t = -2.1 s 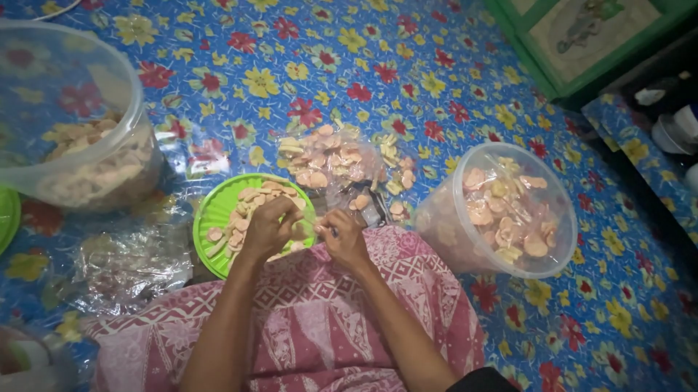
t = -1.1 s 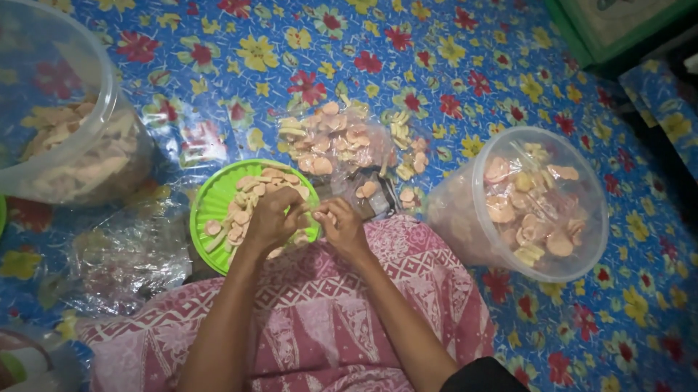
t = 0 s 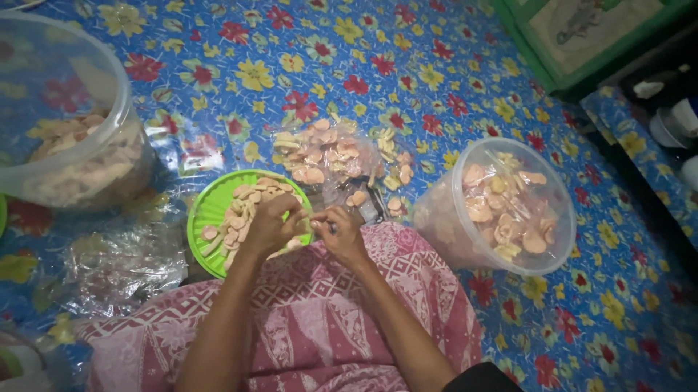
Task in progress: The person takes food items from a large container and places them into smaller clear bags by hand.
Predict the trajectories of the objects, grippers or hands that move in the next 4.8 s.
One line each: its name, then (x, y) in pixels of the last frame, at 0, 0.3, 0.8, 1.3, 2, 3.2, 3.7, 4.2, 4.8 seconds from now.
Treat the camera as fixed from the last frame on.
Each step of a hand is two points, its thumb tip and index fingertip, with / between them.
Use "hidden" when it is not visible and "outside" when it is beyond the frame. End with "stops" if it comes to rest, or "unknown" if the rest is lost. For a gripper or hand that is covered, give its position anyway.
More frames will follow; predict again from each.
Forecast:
small clear bag of yellow sticks: (305, 225) (308, 223) (303, 223) (303, 224) (358, 196) (500, 168) (504, 161) stops
left hand: (307, 213)/(300, 215) (308, 216)/(302, 216) (301, 210)/(292, 215) (299, 208)/(292, 211) (284, 205)/(285, 200) (272, 215)/(275, 210) (269, 211)/(272, 205) (269, 214)/(272, 209) (269, 219)/(273, 215)
right hand: (313, 225)/(314, 222) (314, 226)/(316, 228) (317, 228)/(323, 231) (316, 228)/(323, 229) (382, 202)/(384, 201) (501, 182)/(514, 170) (355, 212)/(355, 202) (315, 225)/(316, 215) (303, 230)/(306, 225)

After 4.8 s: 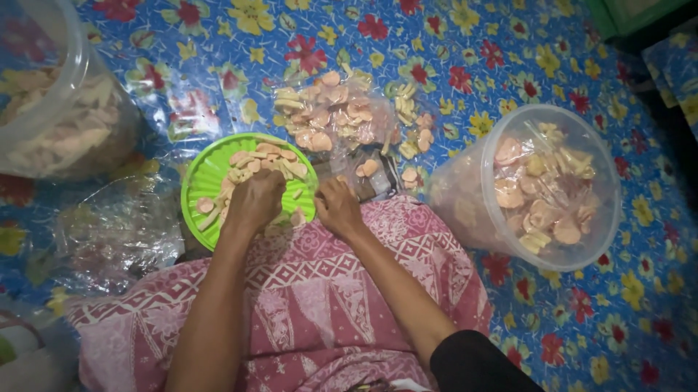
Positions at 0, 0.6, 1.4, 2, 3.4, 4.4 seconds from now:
small clear bag of pink slices: (335, 185) (344, 176) (325, 186) (321, 183) (322, 200) (323, 200)
left hand: (278, 193)/(282, 188) (300, 182)/(298, 178) (299, 187)/(302, 179) (293, 174)/(299, 167) (312, 198)/(311, 199) (315, 204)/(315, 205)
right hand: (315, 202)/(318, 198) (374, 172)/(373, 169) (340, 204)/(351, 181) (333, 205)/(338, 187) (323, 203)/(328, 202) (323, 205)/(323, 203)

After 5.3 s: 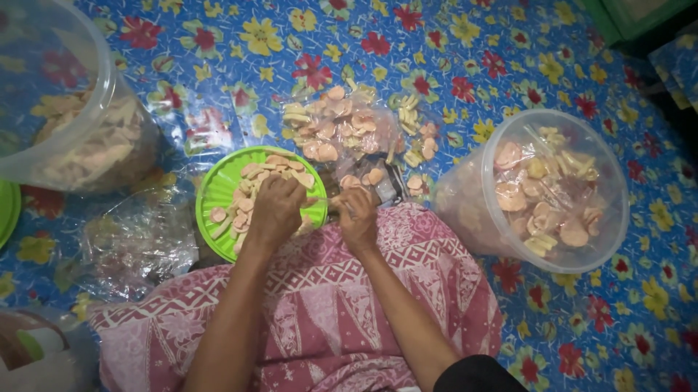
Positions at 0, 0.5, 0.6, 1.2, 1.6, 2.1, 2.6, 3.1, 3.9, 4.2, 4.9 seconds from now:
small clear bag of pink slices: (323, 201) (324, 207) (324, 206) (328, 210) (324, 207) (318, 196) (324, 203) (314, 199) (336, 217) (381, 203) (556, 208)
left hand: (314, 199)/(302, 200) (316, 208)/(313, 206) (318, 210)/(318, 208) (324, 211)/(322, 210) (318, 204)/(311, 202) (308, 195)/(301, 195) (318, 209)/(317, 206) (298, 192)/(299, 197) (311, 212)/(297, 209) (307, 212)/(296, 210) (302, 218)/(293, 218)
right hand: (334, 201)/(336, 205) (323, 211)/(327, 198) (324, 211)/(325, 202) (326, 211)/(329, 212) (328, 206)/(330, 209) (327, 203)/(330, 200) (323, 207)/(325, 204) (321, 200)/(324, 201) (355, 215)/(361, 218) (413, 204)/(417, 208) (590, 214)/(590, 209)

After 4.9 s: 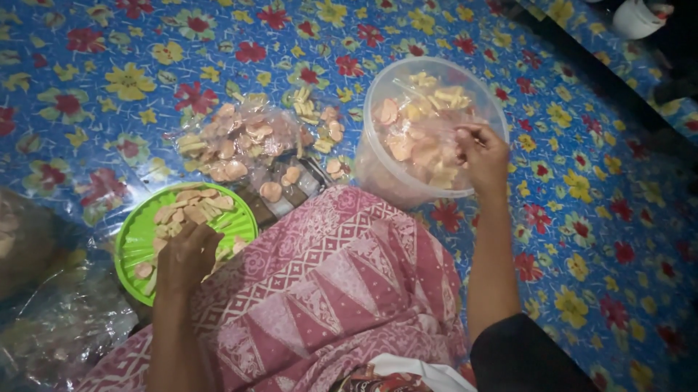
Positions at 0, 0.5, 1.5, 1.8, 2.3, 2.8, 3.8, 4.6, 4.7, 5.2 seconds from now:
small clear bag of pink slices: (270, 191) (270, 191) (273, 207) (272, 206) (250, 232) (249, 231) (250, 231) (244, 222) (244, 223) (240, 226)
left hand: (223, 237)/(213, 240) (222, 237)/(213, 239) (227, 242)/(218, 246) (226, 241)/(218, 243) (239, 236)/(234, 225) (242, 236)/(238, 236) (244, 232)/(243, 240) (230, 231)/(230, 235) (228, 231)/(228, 235) (234, 226)/(232, 235)
right hand: (461, 133)/(460, 129) (343, 167)/(343, 162) (273, 201)/(270, 178) (271, 202)/(267, 198) (253, 230)/(251, 223) (249, 242)/(246, 220) (251, 230)/(252, 229) (252, 220)/(251, 218) (248, 225)/(247, 212) (241, 226)/(239, 223)

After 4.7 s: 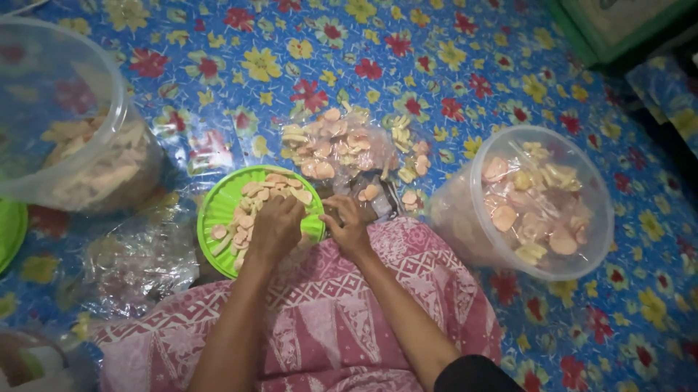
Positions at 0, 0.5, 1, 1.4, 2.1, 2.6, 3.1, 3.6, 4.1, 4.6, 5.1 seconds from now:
small clear bag of pink slices: (315, 213) (314, 215) (311, 215) (312, 213) (309, 215) (308, 212) (310, 217) (330, 221) (529, 179) (517, 175) hidden
left hand: (298, 214)/(297, 218) (309, 212)/(304, 220) (302, 211)/(297, 219) (296, 211)/(296, 215) (298, 215)/(302, 217) (290, 208)/(294, 211) (292, 211)/(293, 212) (280, 212)/(283, 202) (286, 209)/(286, 201) (287, 209)/(289, 201) (289, 214)/(292, 206)
right hand: (318, 217)/(322, 204) (315, 215)/(314, 212) (311, 214)/(316, 211) (318, 214)/(323, 212) (311, 220)/(314, 213) (314, 213)/(315, 213) (323, 219)/(325, 219) (347, 219)/(348, 219) (555, 171)/(558, 171) (520, 169)/(529, 157) (382, 199)/(378, 188)

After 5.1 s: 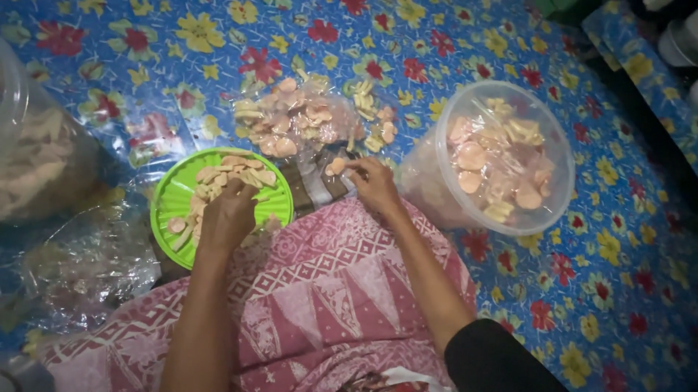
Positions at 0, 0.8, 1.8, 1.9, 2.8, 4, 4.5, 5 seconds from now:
small clear bag of pink slices: (336, 167) (327, 173) (281, 200) (282, 204) (273, 202) (271, 198) (270, 202) (280, 212)
left hand: (254, 203)/(255, 194) (254, 207)/(255, 201) (262, 197)/(262, 194) (264, 200)/(264, 198) (261, 196)/(263, 203) (257, 192)/(258, 199) (256, 198)/(258, 204) (266, 207)/(266, 212)
right hand: (349, 177)/(344, 165) (328, 170)/(325, 157) (288, 192)/(292, 184) (282, 206)/(286, 194) (280, 201)/(281, 200) (278, 197)/(282, 197) (289, 207)/(289, 204) (284, 210)/(284, 207)

